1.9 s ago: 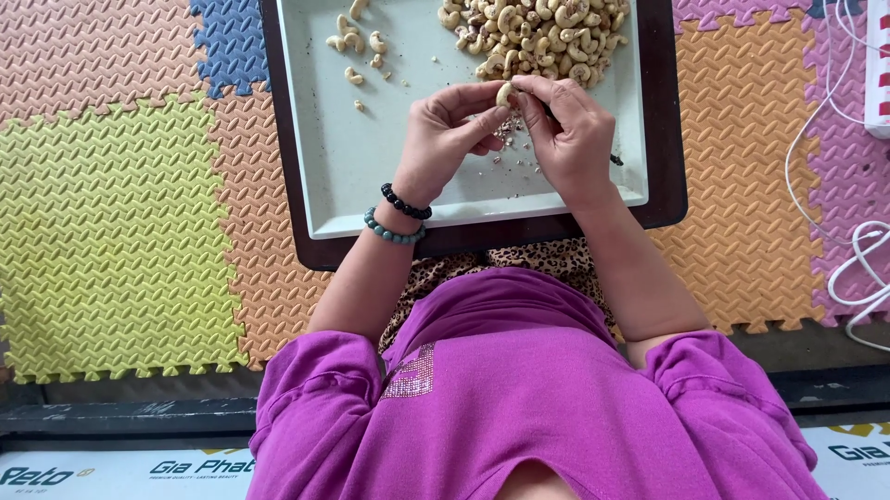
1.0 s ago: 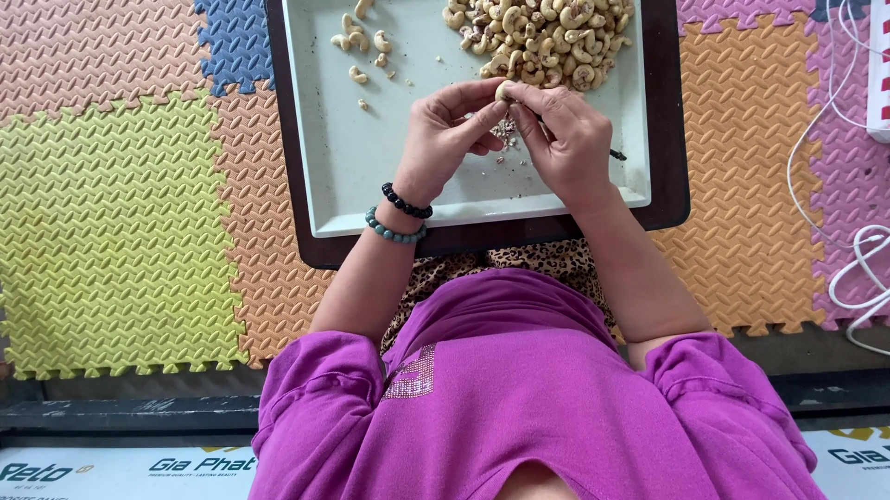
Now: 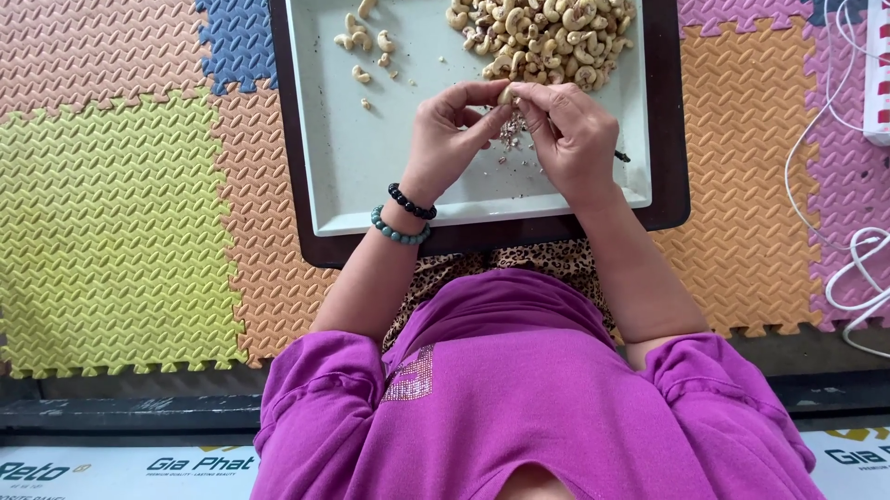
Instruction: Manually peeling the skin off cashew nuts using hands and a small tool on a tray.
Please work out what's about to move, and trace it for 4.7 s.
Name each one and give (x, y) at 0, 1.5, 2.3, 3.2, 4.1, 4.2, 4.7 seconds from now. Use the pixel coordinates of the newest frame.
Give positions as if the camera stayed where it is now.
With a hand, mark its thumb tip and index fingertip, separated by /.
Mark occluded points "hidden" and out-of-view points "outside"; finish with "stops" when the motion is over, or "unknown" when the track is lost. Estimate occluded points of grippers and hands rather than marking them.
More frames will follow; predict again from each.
left hand: (508, 117)/(505, 87) (505, 113)/(511, 81) (502, 114)/(506, 86) (500, 106)/(500, 67) (505, 109)/(508, 75) (501, 109)/(502, 71) (503, 111)/(498, 78)

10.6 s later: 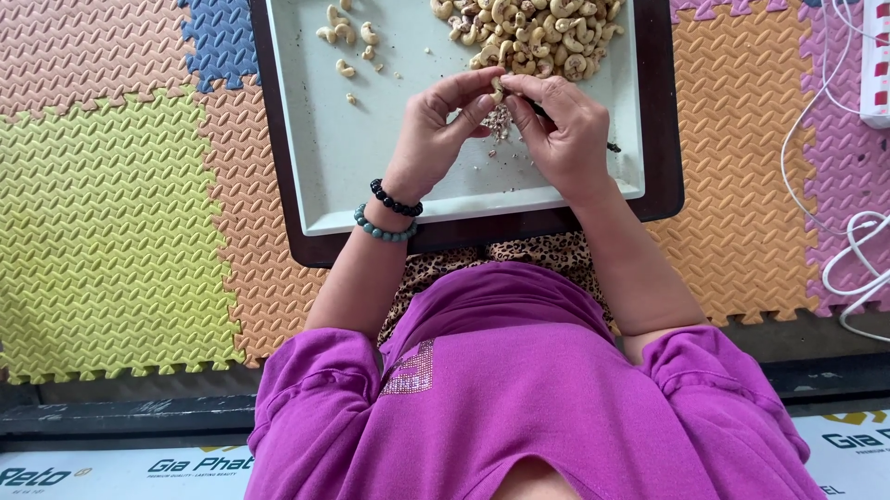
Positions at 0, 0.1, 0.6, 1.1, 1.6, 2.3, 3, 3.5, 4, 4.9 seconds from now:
small black-handled peeling knife: (545, 117) (545, 116) (546, 117) (545, 116) (549, 116) (546, 118) (549, 116) (548, 116) (544, 118) (561, 108)
pale curved cashew nut: (498, 89) (499, 94) (494, 86) (496, 86) (493, 86) (496, 92) (496, 88) (496, 85) (496, 83) (399, 67)
left hand: (492, 105)/(497, 72) (494, 109)/(502, 76) (485, 101)/(492, 68) (490, 103)/(494, 70) (482, 96)/(493, 64) (490, 102)/(498, 75) (490, 101)/(499, 77) (490, 97)/(497, 69) (495, 102)/(497, 74) (425, 39)/(424, 30)
right hand: (508, 100)/(505, 77) (510, 100)/(509, 82) (509, 102)/(506, 79) (509, 99)/(504, 81) (512, 96)/(509, 76) (510, 95)/(505, 78) (512, 91)/(509, 76) (513, 91)/(510, 75) (507, 97)/(504, 76) (525, 82)/(525, 65)

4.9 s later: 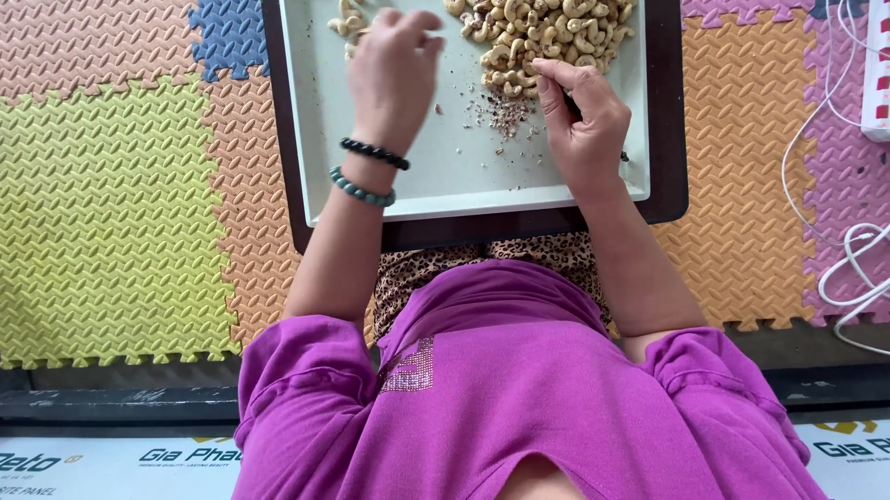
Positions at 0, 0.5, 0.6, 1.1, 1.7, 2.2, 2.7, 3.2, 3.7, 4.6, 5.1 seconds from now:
pale curved cashew nut: (414, 59) (363, 49) stops
pale curved cashew nut: hidden hidden (510, 58) (515, 74) (517, 81) stops
left hand: (437, 34)/(437, 24) (501, 63)/(496, 57) (510, 65)/(509, 54) (506, 85)/(509, 70) (505, 85)/(511, 70) (506, 89)/(513, 76) (504, 91)/(514, 81) (502, 94)/(511, 93) (506, 97)/(509, 71) (502, 93)/(506, 72) (507, 100)/(511, 73)
right hand: (538, 80)/(540, 64) (540, 83)/(541, 64) (539, 80)/(544, 60) (527, 97)/(524, 77) (519, 105)/(524, 83) (518, 110)/(526, 78) (520, 104)/(526, 74) (526, 96)/(526, 72) (537, 84)/(536, 68) (527, 101)/(526, 86) (520, 100)/(527, 68)

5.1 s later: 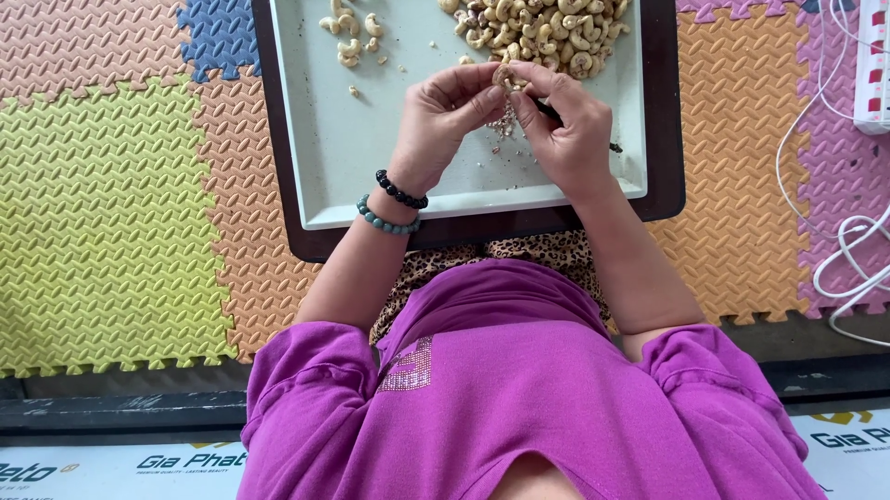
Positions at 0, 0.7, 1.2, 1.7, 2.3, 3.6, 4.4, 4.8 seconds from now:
left hand: (495, 98)/(499, 71) (495, 99)/(502, 82) (501, 106)/(505, 91) (499, 103)/(503, 85) (497, 98)/(502, 79) stops

